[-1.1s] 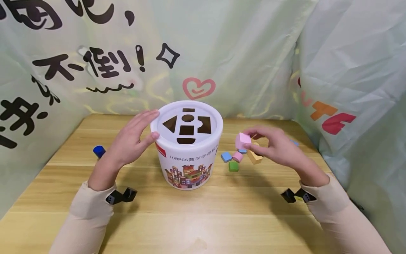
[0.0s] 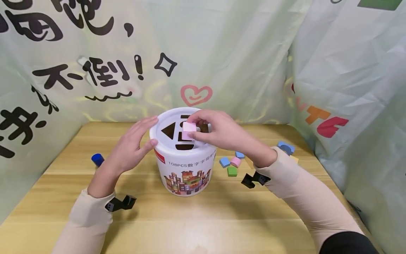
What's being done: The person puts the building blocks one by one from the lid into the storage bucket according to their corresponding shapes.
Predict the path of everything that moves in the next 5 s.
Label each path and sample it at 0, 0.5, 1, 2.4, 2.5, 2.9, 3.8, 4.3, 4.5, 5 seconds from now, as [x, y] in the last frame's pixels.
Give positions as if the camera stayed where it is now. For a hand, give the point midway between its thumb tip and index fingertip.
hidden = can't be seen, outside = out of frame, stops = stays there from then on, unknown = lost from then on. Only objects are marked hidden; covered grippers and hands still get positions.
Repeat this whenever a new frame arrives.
right hand: [192, 131] [185, 133] [187, 132] [232, 138] [234, 143] [236, 160] [237, 172] stops

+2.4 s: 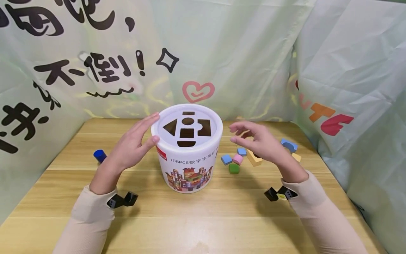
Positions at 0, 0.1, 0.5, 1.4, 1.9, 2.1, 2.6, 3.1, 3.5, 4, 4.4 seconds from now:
green square block: [234, 169] [234, 169] [234, 169] [234, 169] [234, 171] [235, 171] [235, 168] [236, 158] [238, 145] [235, 128] [222, 117]
right hand: [234, 135] [236, 140] [238, 158] [238, 170] [239, 171] [239, 171] [239, 168] [242, 159] [244, 146] [243, 127] [231, 116]

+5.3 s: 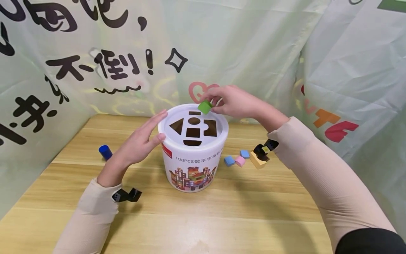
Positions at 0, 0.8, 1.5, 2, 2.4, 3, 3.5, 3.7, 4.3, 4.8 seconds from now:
green square block: [205, 107] [197, 109] hidden hidden hidden hidden hidden hidden hidden hidden
right hand: [209, 107] [201, 106] [204, 106] [212, 108] [220, 112] [231, 125] [234, 146] [234, 152] [233, 157] [234, 161]

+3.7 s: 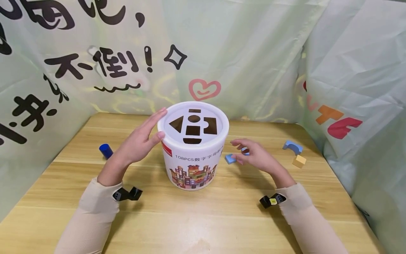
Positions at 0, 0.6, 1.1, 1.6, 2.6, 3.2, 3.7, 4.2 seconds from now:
light blue square block: [230, 158] [230, 158] [231, 159] [232, 159] [238, 129] [235, 111] [222, 103] [204, 104]
right hand: [235, 150] [234, 154] [235, 159] [236, 159] [243, 128] [240, 109] [228, 101] [209, 100]

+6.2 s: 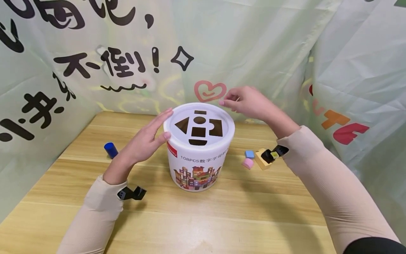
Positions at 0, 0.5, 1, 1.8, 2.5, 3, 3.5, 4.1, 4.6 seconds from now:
small pink block: [248, 163] [248, 163] [248, 163] [248, 163] [247, 163] [246, 163] [245, 164] [247, 164] [250, 152]
right hand: [225, 104] [240, 121] [249, 141] [251, 159] [250, 166] [249, 166] [248, 166] [250, 164] [252, 153]

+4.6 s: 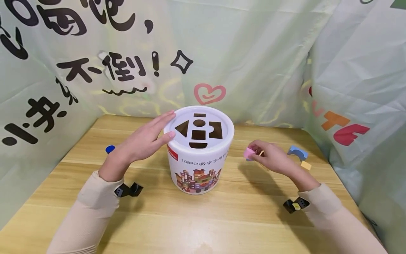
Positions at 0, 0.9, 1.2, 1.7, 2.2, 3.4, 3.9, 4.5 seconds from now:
small pink block: [249, 153] [247, 128] [242, 122] [218, 130] [203, 138] hidden hidden hidden
right hand: [252, 154] [252, 129] [245, 125] [220, 130] [205, 139] [214, 136] [239, 130] [253, 139]

